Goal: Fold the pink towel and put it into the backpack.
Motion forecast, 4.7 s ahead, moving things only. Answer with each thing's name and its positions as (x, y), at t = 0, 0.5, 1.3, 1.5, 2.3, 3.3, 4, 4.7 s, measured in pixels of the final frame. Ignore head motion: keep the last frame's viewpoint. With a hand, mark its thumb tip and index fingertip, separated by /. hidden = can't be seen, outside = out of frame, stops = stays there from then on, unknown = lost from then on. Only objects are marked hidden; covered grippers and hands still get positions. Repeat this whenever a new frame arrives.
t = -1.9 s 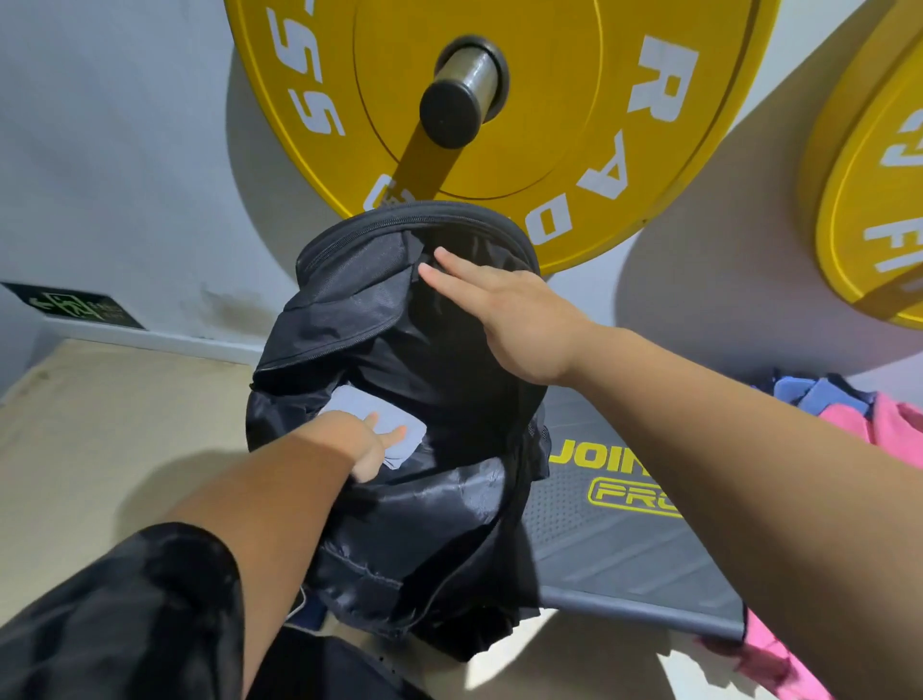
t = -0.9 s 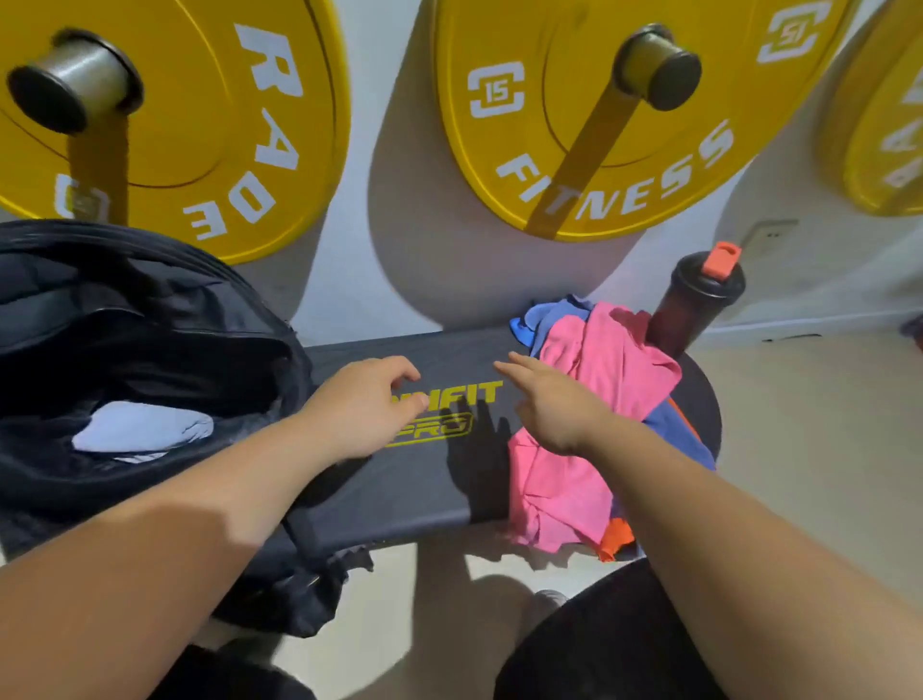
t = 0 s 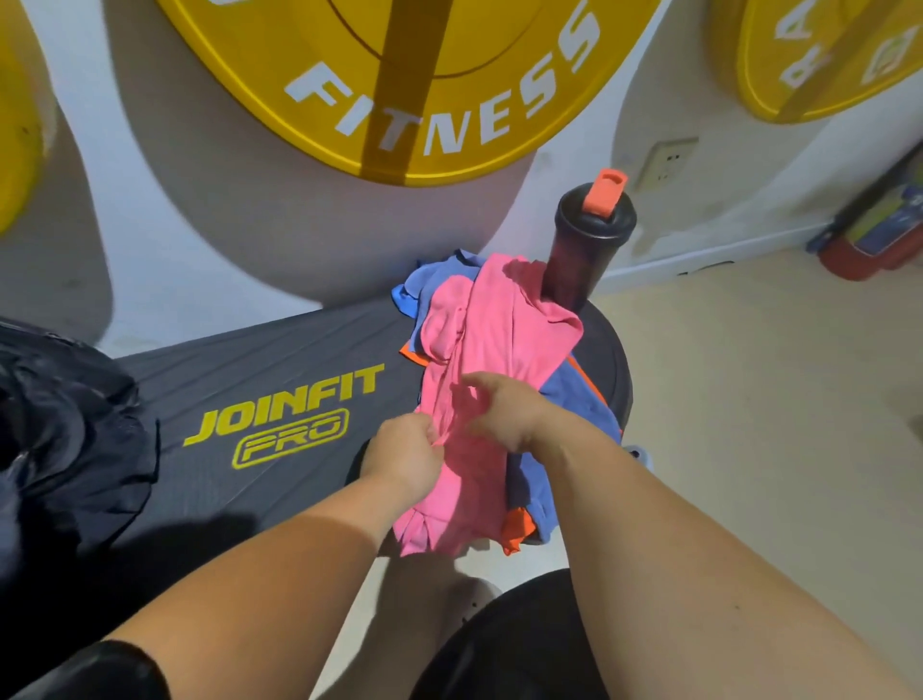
pink towel: (476, 378) (384, 470) (234, 538) (235, 538) (259, 541) (390, 411) (397, 377) (410, 388)
left hand: (433, 444)/(429, 446) (297, 417)/(283, 431) (172, 531)/(172, 425) (208, 445)/(199, 468) (52, 605)/(43, 610) (303, 306)/(292, 311) (444, 443)/(426, 382) (492, 465)/(486, 398)
right hand: (475, 424)/(466, 376) (364, 404)/(373, 386) (280, 436)/(316, 449) (236, 445)/(295, 461) (509, 485)/(477, 430) (502, 254)/(510, 273) (523, 369)/(530, 341) (577, 392)/(564, 392)

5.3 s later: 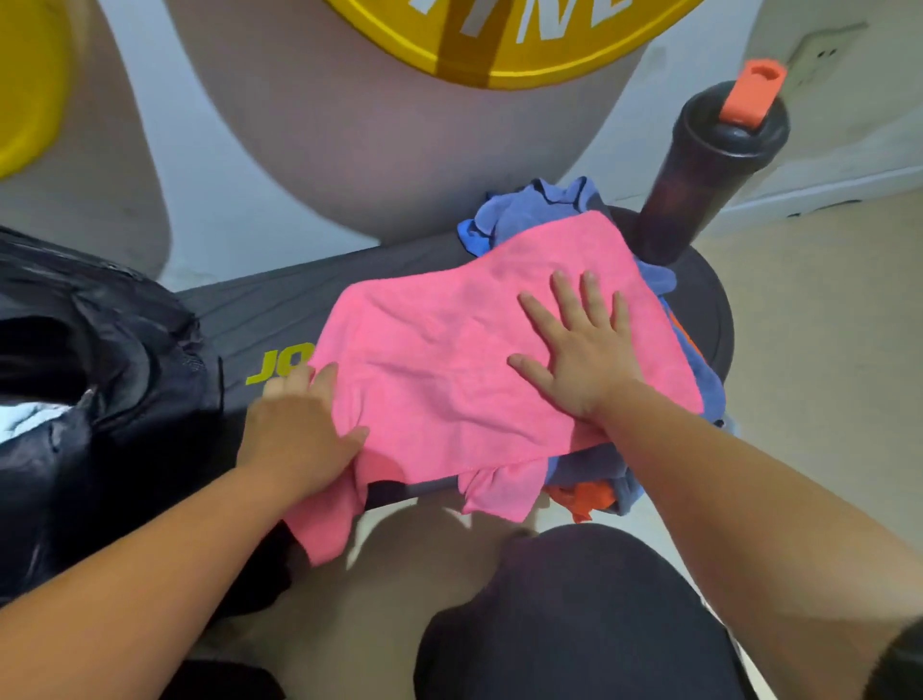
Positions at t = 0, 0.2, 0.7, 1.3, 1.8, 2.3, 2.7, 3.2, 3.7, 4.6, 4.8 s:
pink towel: (469, 368) (450, 375) (438, 372) (467, 347) (468, 350) (466, 352) (337, 410) (457, 365) (470, 358) (497, 377) (497, 377)
left hand: (359, 434)/(325, 379) (326, 426)/(292, 407) (293, 432)/(282, 430) (311, 470)/(304, 452) (297, 510)/(297, 497) (279, 484)/(289, 477) (209, 481)/(184, 469) (443, 437)/(428, 418) (462, 455)/(444, 440) (426, 361)/(415, 354) (379, 315)/(368, 296)
right hand: (516, 356)/(529, 297) (489, 360)/(498, 299) (454, 379)/(456, 325) (408, 401)/(348, 400) (330, 437)/(286, 440) (295, 388)/(284, 382) (253, 303)/(223, 267) (420, 261)/(415, 260) (440, 290)/(428, 286) (500, 282)/(517, 232) (437, 313)/(440, 269)

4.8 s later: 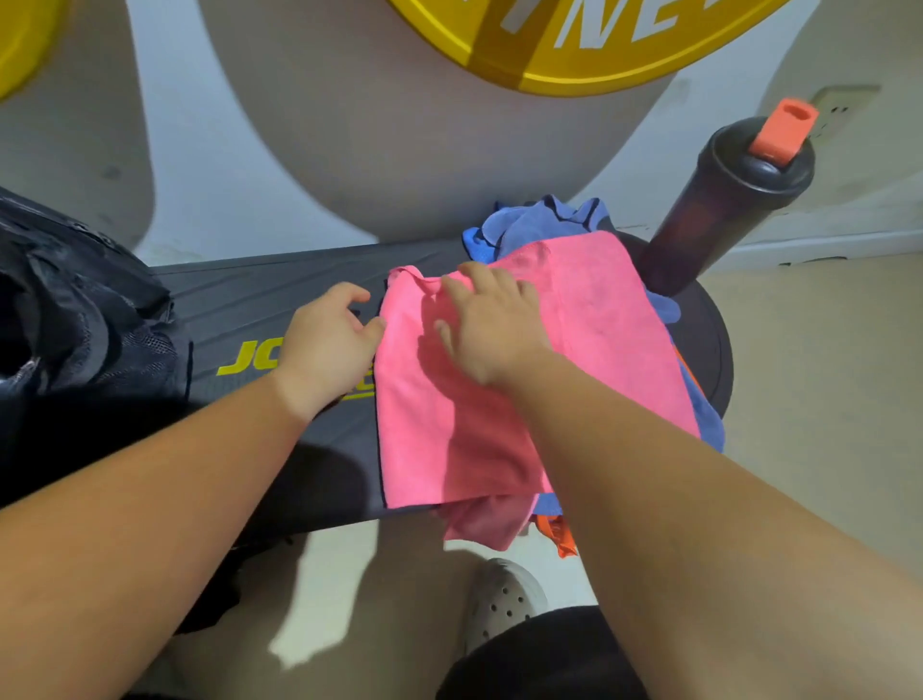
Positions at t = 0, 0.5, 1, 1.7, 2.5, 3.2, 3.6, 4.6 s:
pink towel: (498, 397) (525, 348) (524, 351) (523, 348) (375, 394) (378, 394) (368, 389) (403, 381)
left hand: (377, 313)/(367, 292) (397, 273)/(398, 278) (382, 246)/(378, 242) (404, 455)/(363, 470) (257, 476)/(253, 465) (413, 505)/(410, 500) (402, 491)/(402, 498) (510, 444)/(508, 446)
right hand: (440, 318)/(448, 273) (402, 339)/(409, 289) (387, 340)/(408, 287) (367, 343)/(382, 324) (256, 363)/(268, 315) (402, 369)/(409, 334) (394, 363)/(405, 340) (475, 330)/(465, 293)

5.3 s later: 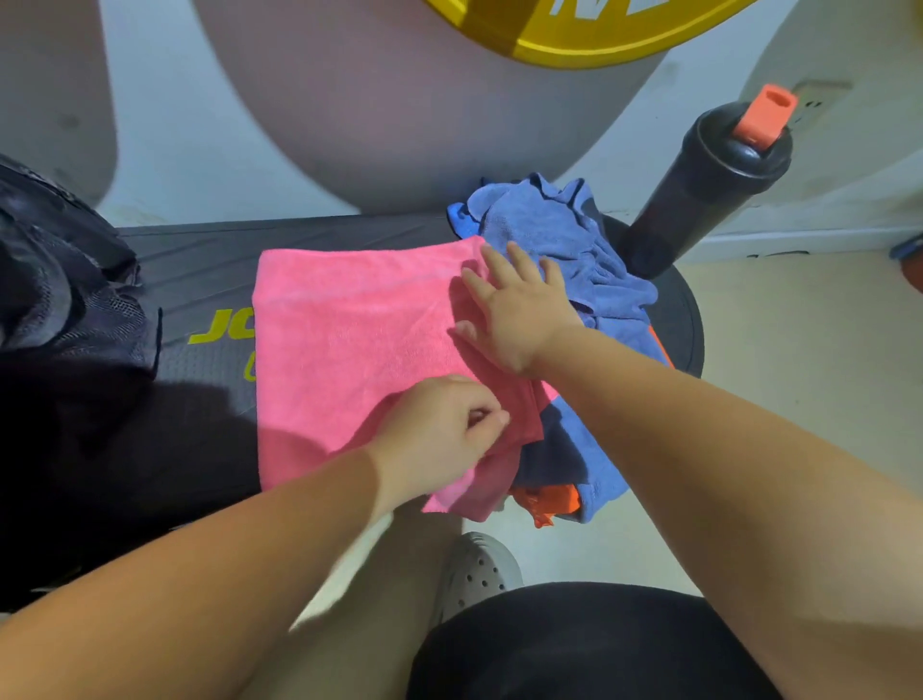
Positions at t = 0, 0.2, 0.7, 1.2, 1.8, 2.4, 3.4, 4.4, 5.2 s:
pink towel: (389, 354) (395, 377) (395, 377) (398, 380) (396, 378) (397, 377) (386, 377) (378, 392) (353, 392)
left hand: (500, 411)/(496, 421) (396, 342)/(387, 320) (375, 349)/(318, 266) (301, 262)/(295, 253) (289, 251)/(291, 250) (285, 253)/(290, 251) (260, 343)/(273, 343) (248, 461)/(259, 461) (328, 401)/(303, 336)
right hand: (457, 323)/(468, 269) (413, 345)/(426, 285) (388, 356)/(412, 279) (436, 253)/(433, 252) (452, 243)/(448, 247) (466, 250)/(459, 246) (511, 343)/(497, 341) (520, 431)/(504, 432) (404, 383)/(452, 324)

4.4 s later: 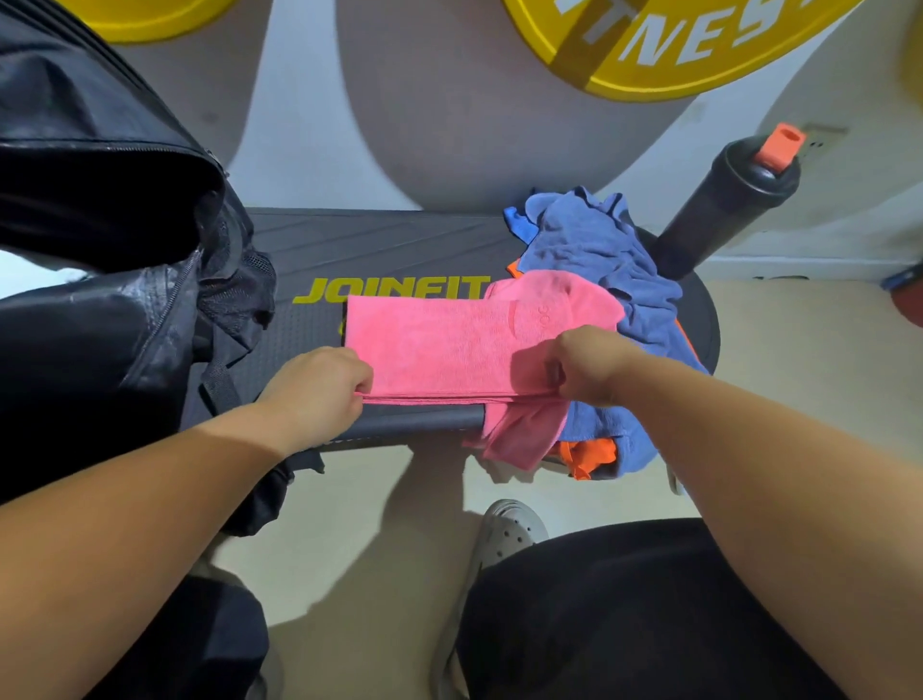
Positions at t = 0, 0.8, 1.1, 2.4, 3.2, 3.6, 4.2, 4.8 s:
pink towel: (454, 351) (437, 347) (437, 347) (510, 346) (530, 351) (524, 354) (509, 361) (417, 366)
left hand: (347, 399)/(354, 401) (410, 358)/(388, 304) (405, 355)/(385, 301) (478, 331)/(489, 257) (527, 363)/(511, 303) (536, 371)/(500, 315) (507, 354)/(468, 350) (403, 350)/(427, 311)
right hand: (571, 390)/(557, 390) (474, 347)/(512, 304) (454, 340)/(496, 291) (524, 330)/(520, 316) (600, 355)/(558, 336) (536, 318)/(526, 276) (509, 336)/(483, 293) (458, 346)/(468, 338)

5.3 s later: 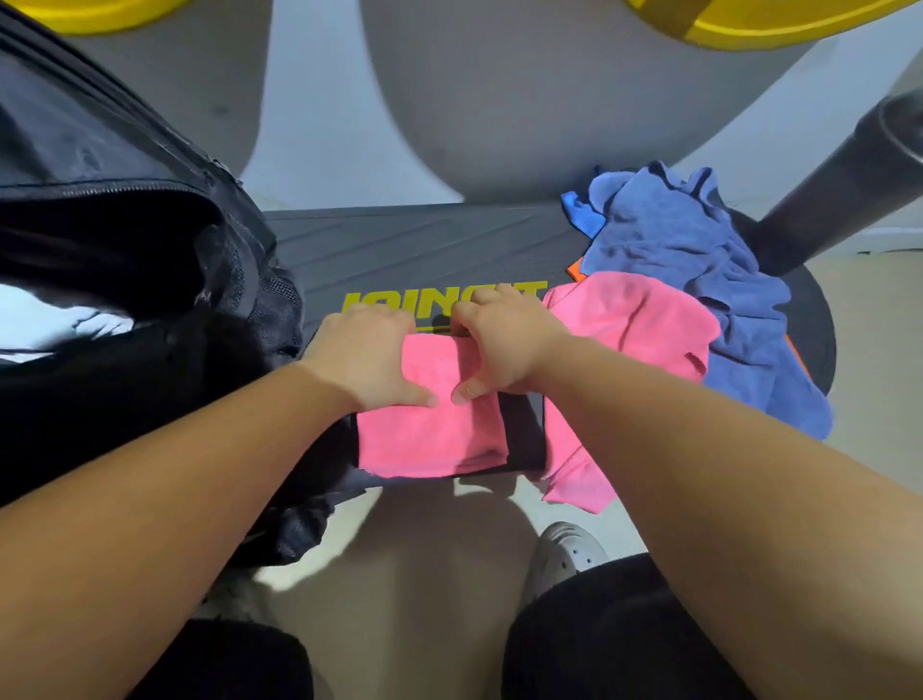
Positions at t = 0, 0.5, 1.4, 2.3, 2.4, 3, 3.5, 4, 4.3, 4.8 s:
pink towel: (430, 408) (449, 347) (441, 370) (447, 390) (439, 386) (65, 353) outside (69, 300) (144, 330) (171, 329)
left hand: (436, 402)/(407, 344) (413, 324)/(411, 308) (431, 348)/(422, 298) (443, 381)/(414, 356) (439, 379)/(408, 349) (15, 367)/outside outside (35, 305)/(71, 279) (91, 336)/(117, 317) (111, 359)/(138, 315)
right hand: (458, 404)/(464, 334) (475, 327)/(476, 304) (451, 345)/(473, 299) (470, 384)/(461, 307) (468, 376)/(459, 287) (187, 266)/(116, 304) outside outside (94, 91)/outside (114, 151)/outside

